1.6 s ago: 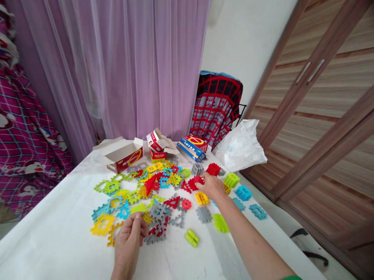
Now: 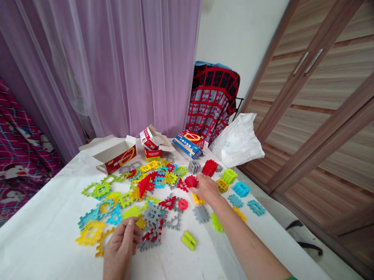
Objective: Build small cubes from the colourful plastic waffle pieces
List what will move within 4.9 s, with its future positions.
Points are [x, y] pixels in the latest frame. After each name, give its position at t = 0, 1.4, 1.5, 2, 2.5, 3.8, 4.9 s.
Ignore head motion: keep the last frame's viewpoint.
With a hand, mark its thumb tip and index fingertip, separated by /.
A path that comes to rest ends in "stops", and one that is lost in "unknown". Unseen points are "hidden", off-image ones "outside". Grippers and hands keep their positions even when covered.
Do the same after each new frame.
solid lime green waffle square: [132, 212] [132, 212] [132, 212] [132, 212] [131, 210] [180, 226] [226, 200]
left hand: [136, 221]/[136, 223] [108, 218]/[114, 218] [100, 219]/[106, 217] [127, 222]/[127, 212] [126, 220]/[127, 214] [181, 230]/[175, 233] [130, 254]/[130, 267]
right hand: [192, 187]/[197, 181] [141, 188]/[139, 184] [138, 189]/[135, 184] [179, 216]/[171, 214] [179, 243]/[168, 243] [188, 237]/[182, 212] [227, 209]/[222, 192]

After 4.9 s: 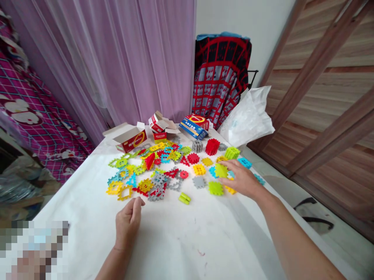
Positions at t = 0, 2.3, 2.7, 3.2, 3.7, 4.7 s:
solid lime green waffle square: [221, 170] [215, 186] [214, 184] [215, 185] [214, 185] hidden
left hand: [140, 199]/[142, 208] [135, 194]/[142, 201] stops
right hand: [221, 177]/[218, 163] [220, 194]/[212, 182] [220, 192]/[208, 179] [220, 192]/[207, 179] [219, 192]/[208, 180] [200, 192]/[198, 187]

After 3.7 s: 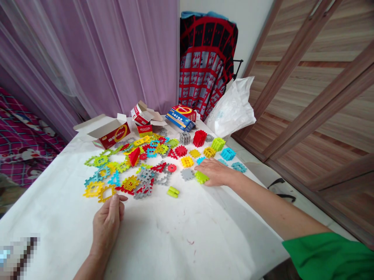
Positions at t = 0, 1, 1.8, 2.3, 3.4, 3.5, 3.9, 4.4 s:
lime green waffle frame with round hole: hidden hidden hidden hidden [107, 153] [108, 153] [157, 172] [162, 181]
left hand: [118, 194]/[126, 200] [118, 195]/[126, 200] [118, 196]/[126, 202] [115, 195]/[126, 203] [110, 151]/[108, 152] [109, 152]/[108, 157] [151, 171]/[150, 178] [155, 177]/[158, 180]
right hand: [206, 183]/[195, 172] [188, 185]/[187, 180] [178, 178]/[173, 171] [169, 164]/[164, 158] [181, 156]/[176, 152] [179, 157]/[173, 153] [166, 166]/[161, 158] [168, 176]/[163, 171]

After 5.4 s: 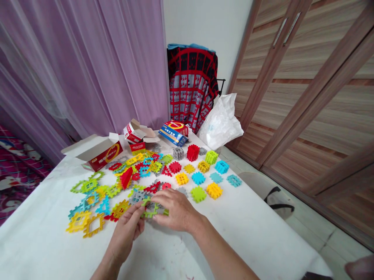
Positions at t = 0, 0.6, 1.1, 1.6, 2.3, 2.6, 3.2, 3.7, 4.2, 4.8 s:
lime green waffle frame with round hole: [151, 208] [149, 209] [154, 214] [158, 209] [174, 178] [171, 178] [166, 183] stops
small lime green ridged piece: [168, 217] [168, 217] [168, 217] [168, 217] [168, 217] [168, 217] [168, 217] [168, 217] [169, 217] [156, 193]
left hand: [145, 205]/[146, 204] [144, 204]/[144, 210] [151, 208]/[150, 212] [151, 208]/[150, 216] [134, 206]/[136, 208] [130, 206]/[134, 208] [118, 203]/[125, 206] [118, 203]/[124, 206] [112, 204]/[120, 206] [107, 204]/[116, 205]
right hand: [153, 218]/[149, 203] [149, 220]/[148, 202] [153, 225]/[150, 205] [156, 219]/[152, 201] [173, 185]/[173, 174] [174, 179]/[171, 175] [171, 187]/[166, 180] [170, 170]/[167, 167] [170, 222]/[166, 216] [158, 180]/[154, 178]

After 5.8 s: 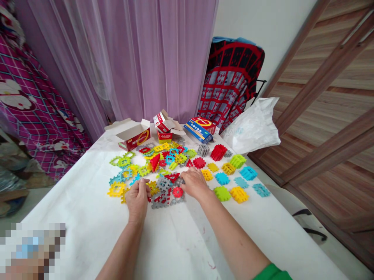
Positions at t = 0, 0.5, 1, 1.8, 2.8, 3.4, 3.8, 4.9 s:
grey waffle square: hidden [183, 178] [186, 196] [190, 188] [204, 145] [219, 136] [206, 144] [203, 145]
right hand: [182, 185]/[181, 181] [189, 183]/[185, 179] [193, 202]/[190, 197] [190, 195]/[194, 187] [201, 147]/[209, 144] [215, 139]/[221, 138] [204, 146]/[210, 144] [204, 149]/[198, 149]

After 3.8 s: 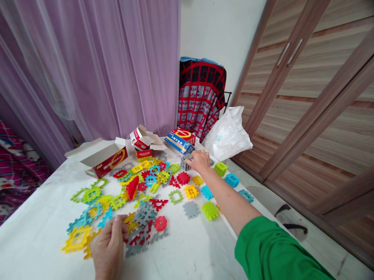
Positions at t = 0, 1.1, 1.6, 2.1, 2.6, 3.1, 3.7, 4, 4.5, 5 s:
right hand: [186, 160]/[192, 157] [186, 163]/[181, 164] [187, 165]/[182, 165] [193, 161]/[187, 162] [191, 161]/[192, 158] [184, 164]/[190, 157] [185, 164]/[190, 157] [192, 158]/[189, 160] stops

